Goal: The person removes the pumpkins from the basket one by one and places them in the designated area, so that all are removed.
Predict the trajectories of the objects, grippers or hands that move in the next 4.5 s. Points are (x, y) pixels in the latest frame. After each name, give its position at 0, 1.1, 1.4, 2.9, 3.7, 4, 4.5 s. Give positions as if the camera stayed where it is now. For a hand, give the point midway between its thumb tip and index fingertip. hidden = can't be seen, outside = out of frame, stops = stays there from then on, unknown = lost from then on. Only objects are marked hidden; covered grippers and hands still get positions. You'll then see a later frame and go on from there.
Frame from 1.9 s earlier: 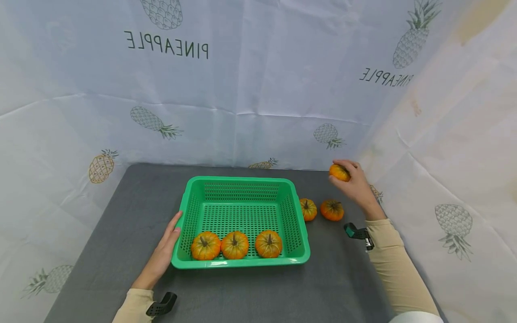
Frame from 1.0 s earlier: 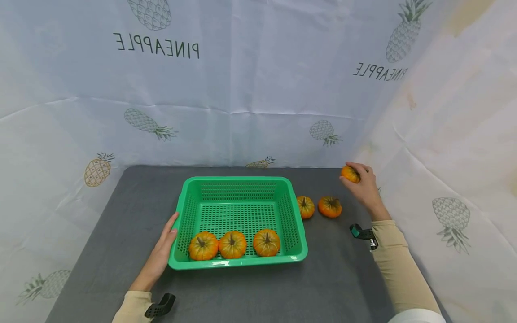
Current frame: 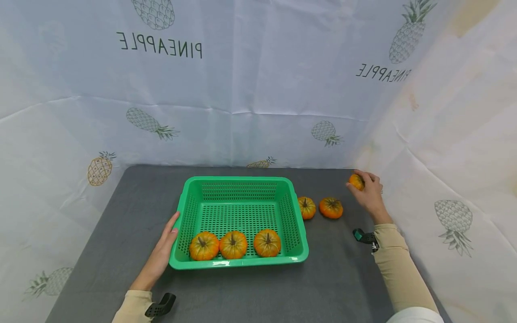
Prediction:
small orange pumpkin: (357, 182) (358, 189) (358, 191) (356, 202) stops
right hand: (354, 178) (355, 187) (356, 189) (361, 197) (360, 201) stops

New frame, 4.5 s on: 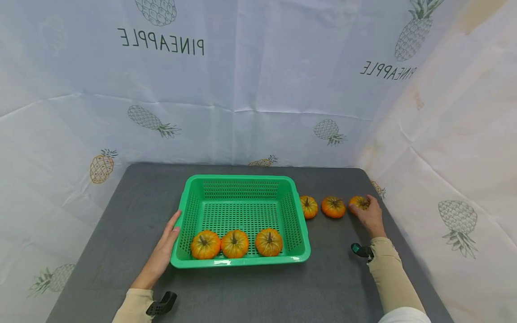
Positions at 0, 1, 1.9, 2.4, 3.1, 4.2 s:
right hand: (363, 201) (367, 198) (368, 182) (360, 174) (347, 165) (321, 165)

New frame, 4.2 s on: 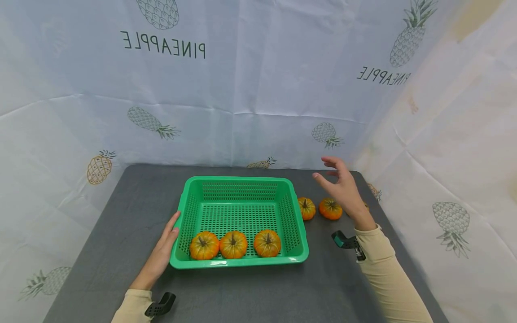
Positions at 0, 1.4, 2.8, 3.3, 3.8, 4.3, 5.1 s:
right hand: (319, 167) (289, 183) (260, 214) (257, 221) (257, 228) (259, 237) (256, 245)

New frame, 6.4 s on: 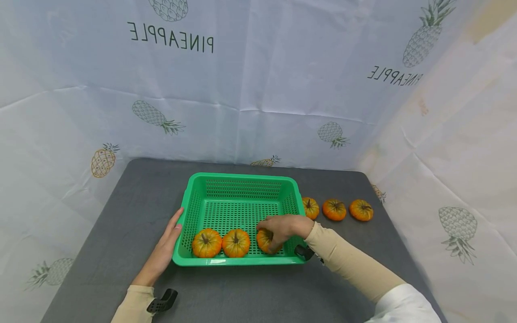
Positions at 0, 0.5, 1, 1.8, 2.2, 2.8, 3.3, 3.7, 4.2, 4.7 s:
small orange pumpkin: (269, 240) (269, 240) (269, 240) (268, 238) (267, 235) (267, 231) (270, 227) (272, 221) (275, 218) (278, 211)
right hand: (261, 244) (261, 244) (259, 244) (261, 243) (260, 240) (259, 236) (263, 234) (264, 228) (266, 224) (270, 217)

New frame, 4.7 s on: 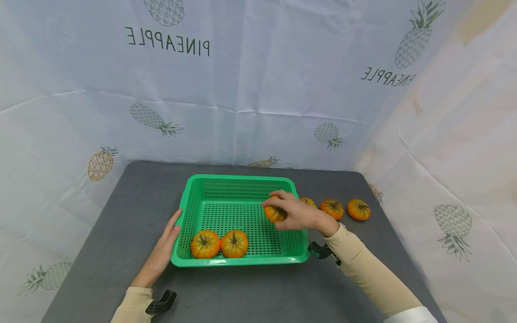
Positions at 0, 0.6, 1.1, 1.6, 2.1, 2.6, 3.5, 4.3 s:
small orange pumpkin: (275, 211) (282, 207) (290, 207) (298, 207) (304, 207) (312, 208) (318, 214) (317, 222)
right hand: (268, 217) (274, 212) (282, 211) (289, 210) (296, 209) (304, 210) (312, 215) (310, 222)

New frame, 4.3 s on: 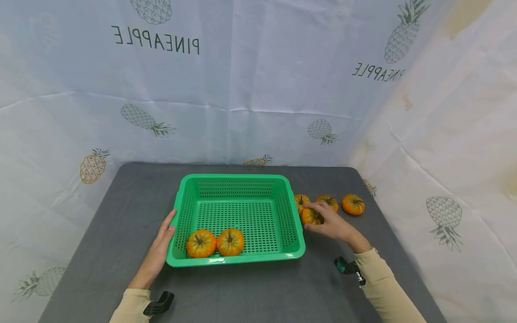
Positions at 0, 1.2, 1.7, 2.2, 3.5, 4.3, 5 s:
small orange pumpkin: (311, 218) (309, 231) (309, 232) (309, 236) stops
right hand: (305, 218) (302, 232) (300, 233) (301, 234) (294, 195) (260, 195) (236, 206)

